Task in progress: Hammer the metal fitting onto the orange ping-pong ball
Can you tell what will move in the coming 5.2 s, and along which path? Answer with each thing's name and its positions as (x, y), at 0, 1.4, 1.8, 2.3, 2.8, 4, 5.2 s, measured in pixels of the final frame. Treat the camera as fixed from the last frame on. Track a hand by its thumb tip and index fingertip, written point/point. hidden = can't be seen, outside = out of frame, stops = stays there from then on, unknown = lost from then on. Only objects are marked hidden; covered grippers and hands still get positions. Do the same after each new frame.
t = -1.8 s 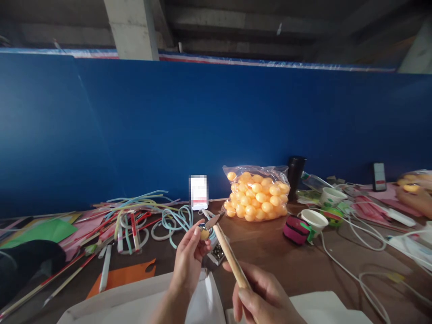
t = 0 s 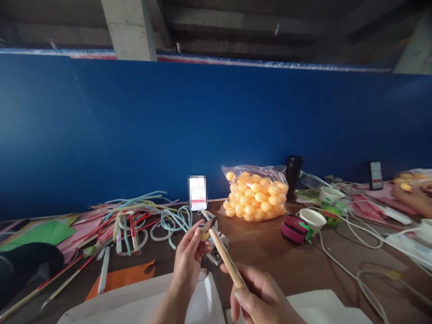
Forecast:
small wooden-handled hammer: (228, 263) (232, 258) (229, 262) (230, 261) (234, 255) (226, 262) (230, 260)

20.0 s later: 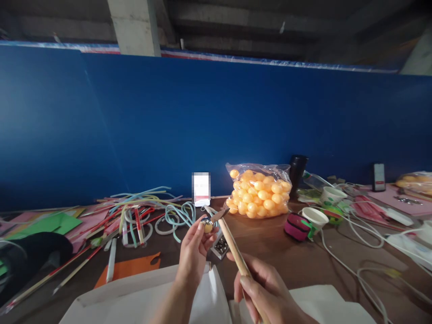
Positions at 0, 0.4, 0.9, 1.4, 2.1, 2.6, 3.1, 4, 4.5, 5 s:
small wooden-handled hammer: (236, 253) (234, 255) (235, 254) (239, 251) (251, 256) (253, 261) (263, 297) stops
right hand: (239, 271)/(227, 257) (236, 271)/(225, 259) (237, 271)/(225, 258) (240, 264)/(229, 251) (253, 260)/(247, 248) (245, 252)/(238, 241) (222, 244)/(222, 240) (220, 247)/(219, 238) stops

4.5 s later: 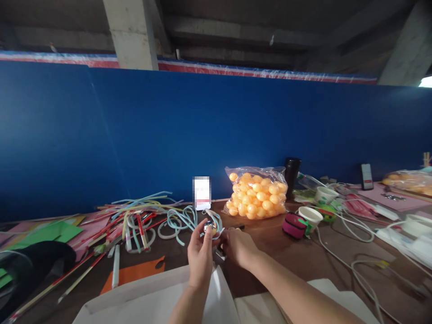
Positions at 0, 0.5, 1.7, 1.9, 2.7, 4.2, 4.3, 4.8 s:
orange ping-pong ball with metal studs: (211, 229) (211, 229) (211, 230) (211, 230) (211, 230) (219, 232) stops
left hand: (210, 226)/(207, 220) (210, 227)/(207, 220) (210, 227)/(207, 221) (210, 227)/(207, 220) (211, 227)/(207, 220) (215, 229)/(217, 222) stops
right hand: (222, 247)/(221, 239) (222, 249)/(221, 241) (222, 248)/(222, 241) (221, 247)/(220, 239) (228, 231)/(225, 235) (229, 231)/(228, 237) (229, 231)/(229, 236) (229, 235)/(229, 236)

